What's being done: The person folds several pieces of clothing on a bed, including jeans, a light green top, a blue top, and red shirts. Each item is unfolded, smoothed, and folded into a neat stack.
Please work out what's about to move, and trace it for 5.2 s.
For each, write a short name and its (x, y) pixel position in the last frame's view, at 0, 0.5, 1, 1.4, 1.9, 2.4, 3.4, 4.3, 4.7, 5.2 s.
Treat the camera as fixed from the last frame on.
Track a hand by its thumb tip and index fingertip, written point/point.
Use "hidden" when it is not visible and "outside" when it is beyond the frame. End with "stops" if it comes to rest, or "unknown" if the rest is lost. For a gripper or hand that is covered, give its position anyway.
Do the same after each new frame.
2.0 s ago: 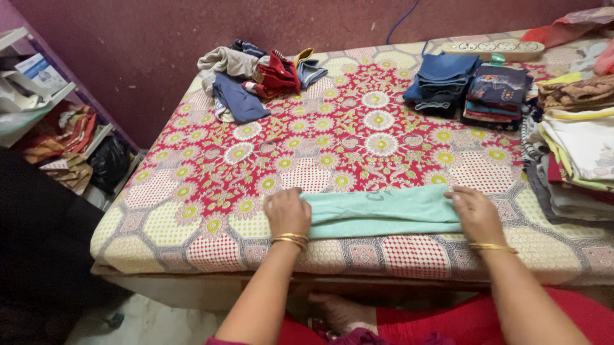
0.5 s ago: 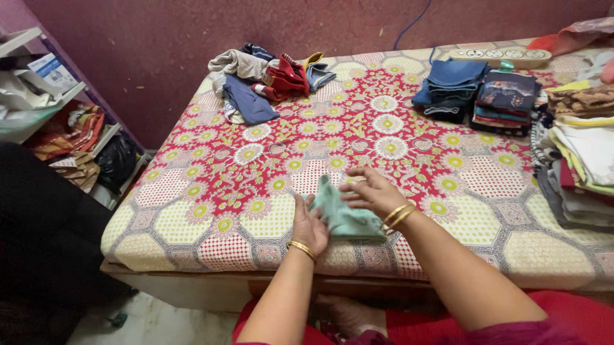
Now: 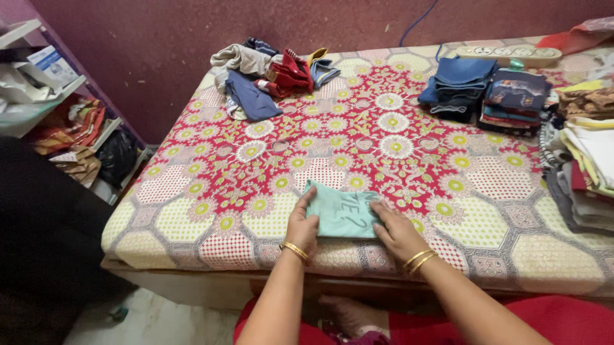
light green top with lettering: (343, 213) (336, 220) (340, 218) (341, 209) (449, 167) (544, 39) (526, 77) stops
blue collared T-shirt: (252, 98) (252, 98) (252, 98) (252, 98) (252, 98) (252, 98) (252, 98) (252, 93) (271, 121) (352, 214)
left hand: (319, 220)/(315, 189) (398, 217)/(379, 194) (316, 215)/(296, 197) (348, 212)/(330, 188) (406, 189)/(384, 171) (402, 191)/(388, 170) (338, 169)/(327, 156) (249, 116)/(247, 118) (298, 149)/(294, 146) (371, 277)/(371, 265)
right hand: (374, 224)/(370, 203) (373, 220)/(381, 190) (372, 219)/(370, 203) (355, 211)/(357, 206) (457, 148)/(456, 141) (572, 19)/(571, 6) (366, 187)/(370, 166) (352, 168)/(347, 159) (350, 160)/(348, 154) (353, 196)/(357, 178)

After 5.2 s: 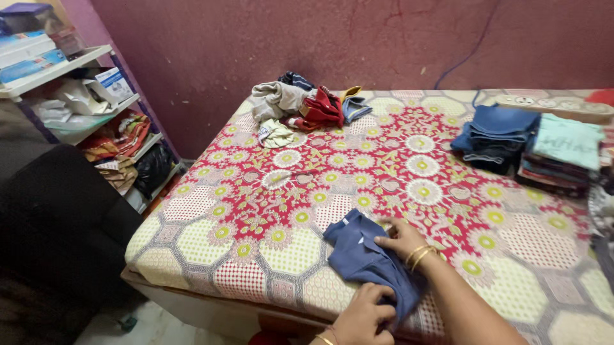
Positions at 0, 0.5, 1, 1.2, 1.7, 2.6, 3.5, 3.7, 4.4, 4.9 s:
blue collared T-shirt: (372, 261) (402, 220) (427, 181) (388, 182) (386, 199) (388, 195) (433, 188) (453, 196) (426, 156) (403, 234)
left hand: (387, 335)/(387, 321) (411, 206)/(380, 148) (373, 60)/(371, 43) (340, 83)/(335, 81) (332, 121)/(326, 117) (400, 107)/(401, 118) (317, 102)/(329, 105) (313, 110)/(325, 113) (305, 151)/(321, 143) (295, 250)/(307, 247)
right hand: (375, 240)/(381, 221) (413, 166)/(416, 155) (475, 211)/(475, 198) (496, 196)/(486, 182) (451, 163)/(445, 153) (411, 194)/(405, 182) (530, 188)/(526, 183) (596, 179)/(586, 170) (540, 195)/(535, 180) (504, 298)/(494, 276)

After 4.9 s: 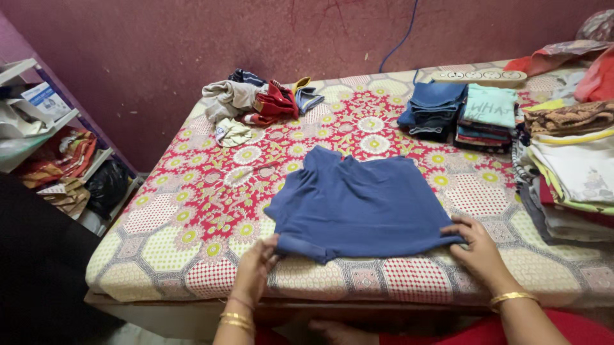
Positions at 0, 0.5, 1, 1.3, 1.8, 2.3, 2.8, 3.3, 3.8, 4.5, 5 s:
blue collared T-shirt: (360, 206) (360, 205) (355, 208) (351, 209) (348, 220) (355, 216) (349, 221) (352, 228) (353, 230) (347, 221) (347, 221)
left hand: (264, 239)/(276, 235) (290, 204)/(282, 195) (275, 221)/(258, 207) (287, 240)/(277, 232) (289, 271)/(271, 243) (338, 249)/(328, 224) (275, 196)/(273, 182) (274, 192)/(275, 188) (288, 173)/(284, 168) (271, 166)/(264, 163) (311, 205)/(299, 188)
right hand: (452, 247)/(443, 230) (421, 236)/(424, 228) (397, 252)/(400, 224) (422, 255)/(425, 247) (450, 249)/(446, 241) (381, 258)/(379, 227) (385, 196)/(386, 183) (388, 205)/(389, 191) (363, 201)/(359, 189) (386, 167)/(396, 163) (343, 213)/(334, 189)

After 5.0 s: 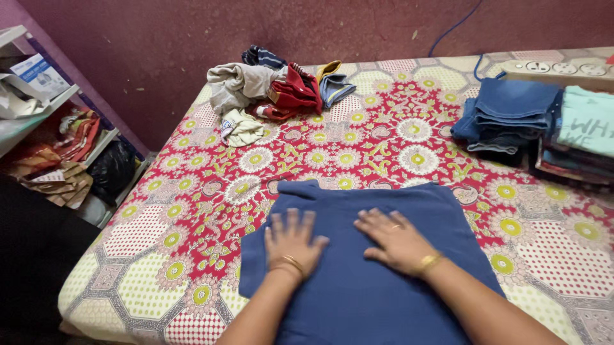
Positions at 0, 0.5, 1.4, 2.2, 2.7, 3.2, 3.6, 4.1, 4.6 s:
blue collared T-shirt: (369, 264) (372, 263) (371, 258) (370, 266) (357, 261) (366, 260) (361, 261) (366, 261) (365, 257)
left hand: (325, 241)/(312, 214) (322, 277)/(309, 248) (311, 222)/(298, 201) (421, 181)/(425, 179) (421, 178)/(430, 177) (421, 159)/(423, 158) (405, 171)/(405, 162) (429, 212)/(433, 188) (323, 186)/(328, 175)
right hand: (366, 255)/(357, 221) (397, 293)/(402, 252) (456, 223)/(468, 212) (465, 263)/(477, 265) (484, 309)/(498, 313) (500, 331)/(512, 333) (497, 328)/(501, 315) (506, 320)/(521, 326) (445, 238)/(446, 228)

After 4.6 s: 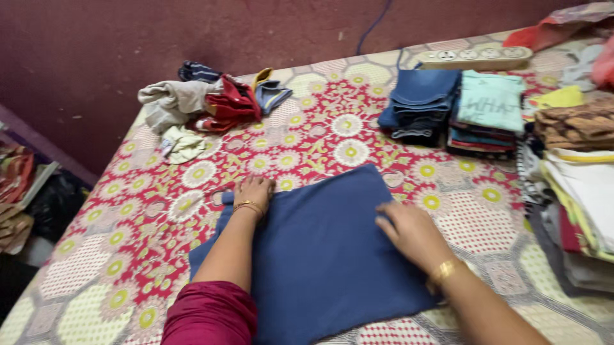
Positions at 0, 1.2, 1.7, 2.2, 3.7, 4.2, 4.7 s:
blue collared T-shirt: (317, 254) (321, 253) (320, 258) (316, 254) (331, 257) (330, 262) (330, 256)
left hand: (271, 192)/(275, 181) (281, 265)/(258, 237) outside/(229, 329) (240, 344)/(251, 334) (235, 335)/(236, 323) (302, 344)/(290, 310) (269, 313)/(270, 281)
right hand: (380, 224)/(383, 214) (355, 257)/(362, 221) (438, 316)/(426, 278) (435, 277)/(429, 269) (456, 285)/(455, 272) (347, 344)/(341, 299) (414, 302)/(422, 261)

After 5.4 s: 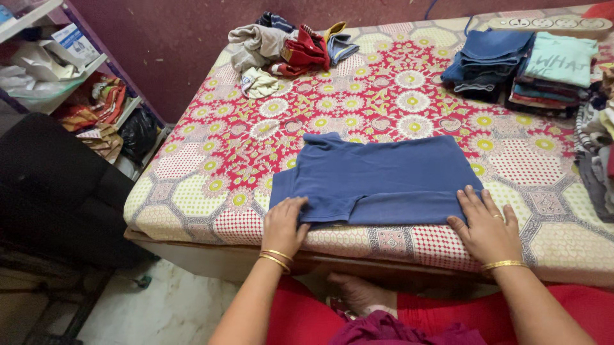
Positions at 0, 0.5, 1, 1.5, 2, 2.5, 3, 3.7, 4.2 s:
blue collared T-shirt: (379, 182) (380, 183) (380, 183) (374, 192) (381, 191) (379, 198) (379, 197) (375, 198) (363, 195)
left hand: (306, 226)/(306, 200) (353, 219)/(343, 191) (355, 174)/(335, 156) (315, 148)/(297, 146) (303, 155)/(300, 144) (303, 184)/(291, 177) (305, 183)/(304, 167) (358, 203)/(345, 178) (273, 173)/(305, 166)
right hand: (448, 220)/(461, 191) (389, 228)/(397, 196) (399, 191)/(402, 167) (430, 149)/(435, 135) (470, 161)/(468, 151) (475, 195)/(463, 187) (471, 189)/(463, 182) (449, 190)/(485, 187) (415, 157)/(422, 152)

